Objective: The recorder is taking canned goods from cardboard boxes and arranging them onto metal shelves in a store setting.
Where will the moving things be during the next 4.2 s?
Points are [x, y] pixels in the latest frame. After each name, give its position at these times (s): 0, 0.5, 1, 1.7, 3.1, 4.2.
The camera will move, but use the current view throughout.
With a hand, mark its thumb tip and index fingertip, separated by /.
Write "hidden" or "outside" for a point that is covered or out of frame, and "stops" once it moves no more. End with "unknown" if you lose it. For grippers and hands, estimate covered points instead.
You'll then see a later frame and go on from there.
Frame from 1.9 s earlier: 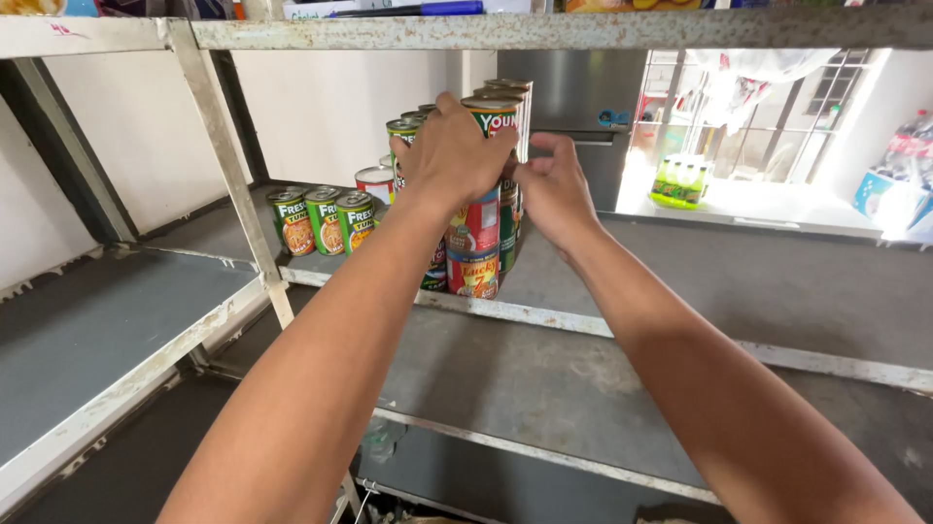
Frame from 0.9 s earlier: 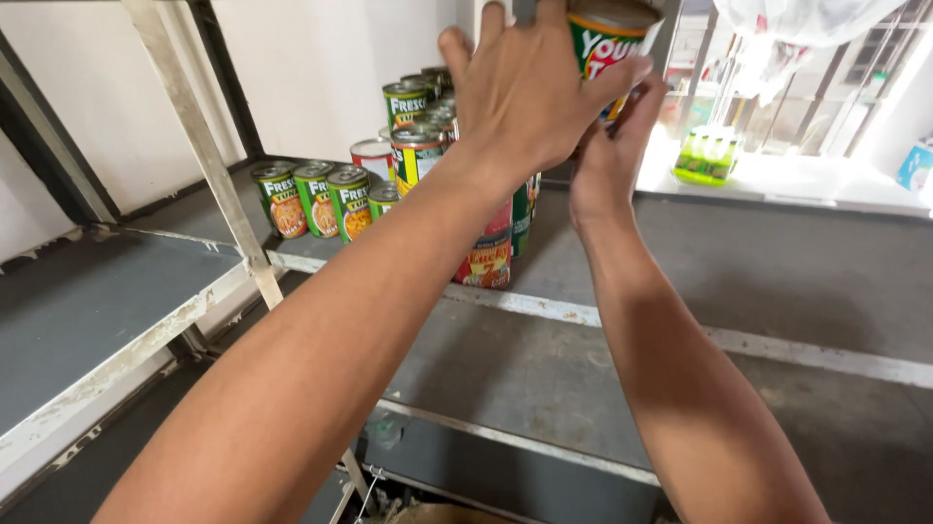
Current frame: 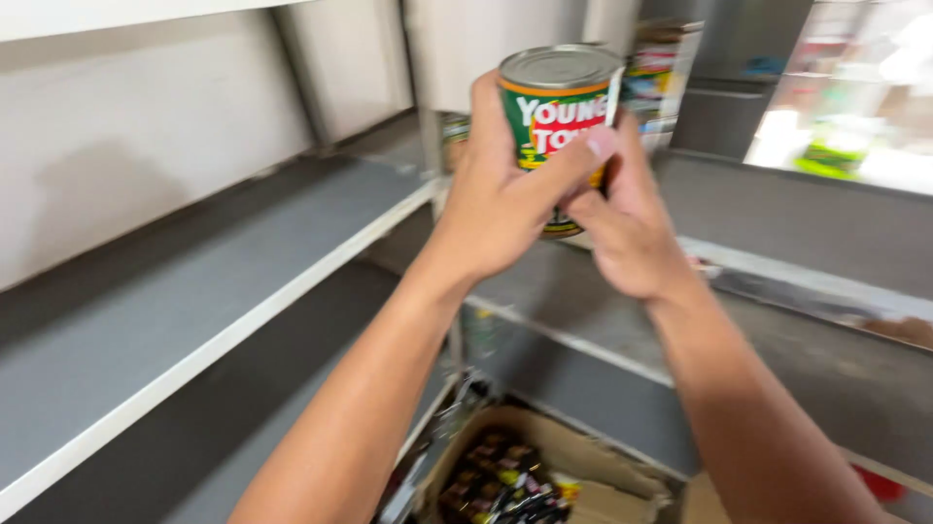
green Young's Town sardine can: [558, 138] outside hidden outside outside outside
left hand: [596, 140]/[542, 72] outside unknown
right hand: [573, 185]/[586, 98] outside unknown

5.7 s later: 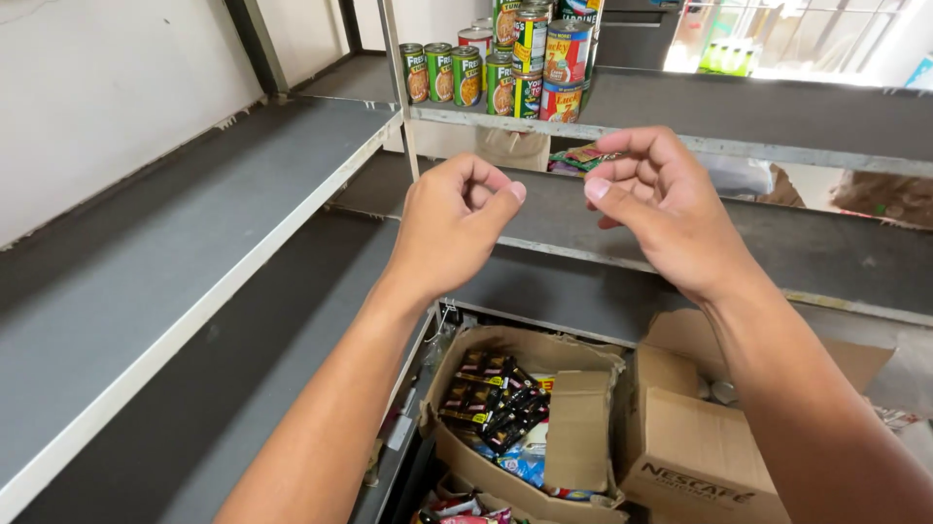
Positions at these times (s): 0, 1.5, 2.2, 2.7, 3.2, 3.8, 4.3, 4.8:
green Young's Town sardine can: [579, 9] [590, 3] outside outside outside [646, 11] [441, 40] outside
left hand: [519, 191]/[501, 196] outside outside outside outside [629, 17]/outside [474, 76]/outside outside
right hand: [596, 187]/[601, 152] [610, 13]/outside [580, 17]/outside [581, 17]/outside outside [638, 53]/[668, 3] [452, 111]/[452, 61] outside

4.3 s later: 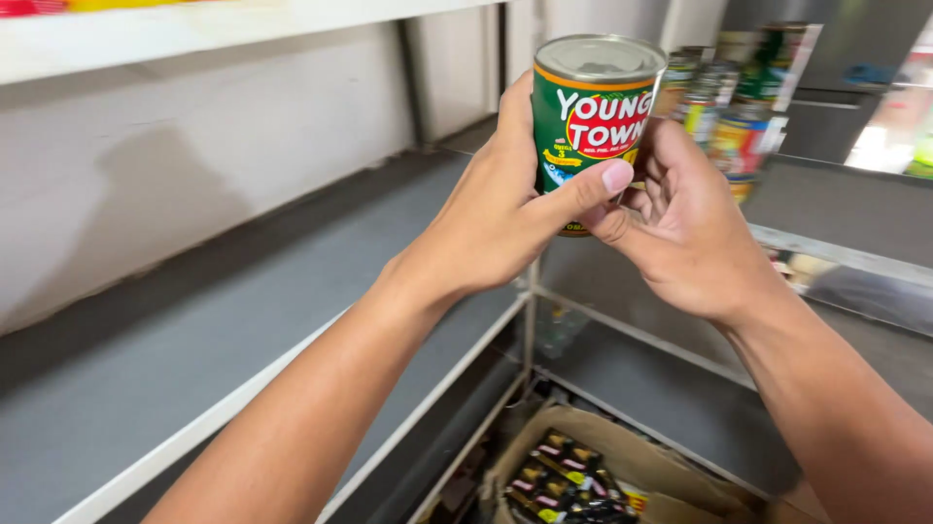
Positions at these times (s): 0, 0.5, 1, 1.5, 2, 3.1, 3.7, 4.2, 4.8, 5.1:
green Young's Town sardine can: [590, 131] outside outside outside outside outside outside outside outside outside
left hand: [620, 175]/[565, 61] outside outside outside outside outside outside outside outside outside
right hand: [588, 200]/[600, 144] outside outside outside outside outside outside outside outside [116, 341]/[139, 300]

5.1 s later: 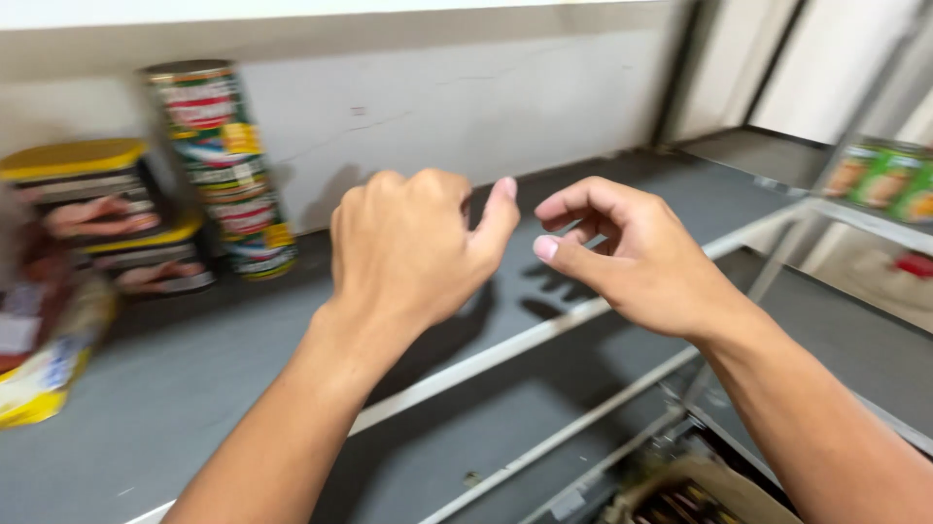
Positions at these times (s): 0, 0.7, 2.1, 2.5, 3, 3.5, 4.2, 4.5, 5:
left hand: [508, 186]/[456, 226] outside outside outside outside outside outside outside outside
right hand: [537, 253]/[541, 223] outside outside outside outside outside outside outside outside

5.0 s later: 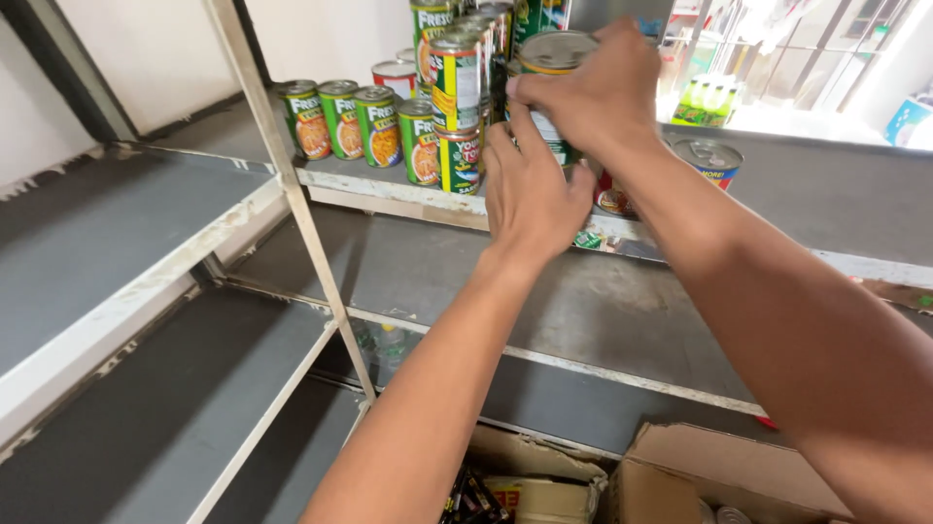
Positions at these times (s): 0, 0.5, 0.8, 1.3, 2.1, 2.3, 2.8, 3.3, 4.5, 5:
green Young's Town sardine can: [554, 99] [159, 241] hidden hidden hidden hidden hidden hidden hidden hidden
left hand: [581, 170]/[509, 97] [311, 351]/[208, 192] unknown
right hand: [524, 82]/[598, 53] [148, 247]/[224, 112] unknown

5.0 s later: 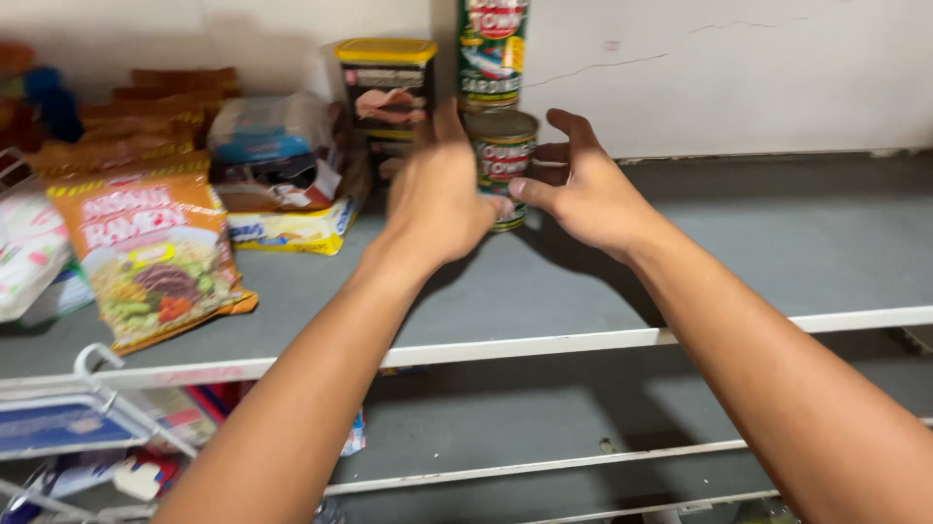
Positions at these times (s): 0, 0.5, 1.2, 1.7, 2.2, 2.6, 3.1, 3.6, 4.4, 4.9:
left hand: [502, 206]/[448, 101] [744, 195]/[745, 185] outside outside outside outside outside unknown
right hand: [513, 194]/[544, 120] [818, 225]/[851, 143] outside outside unknown

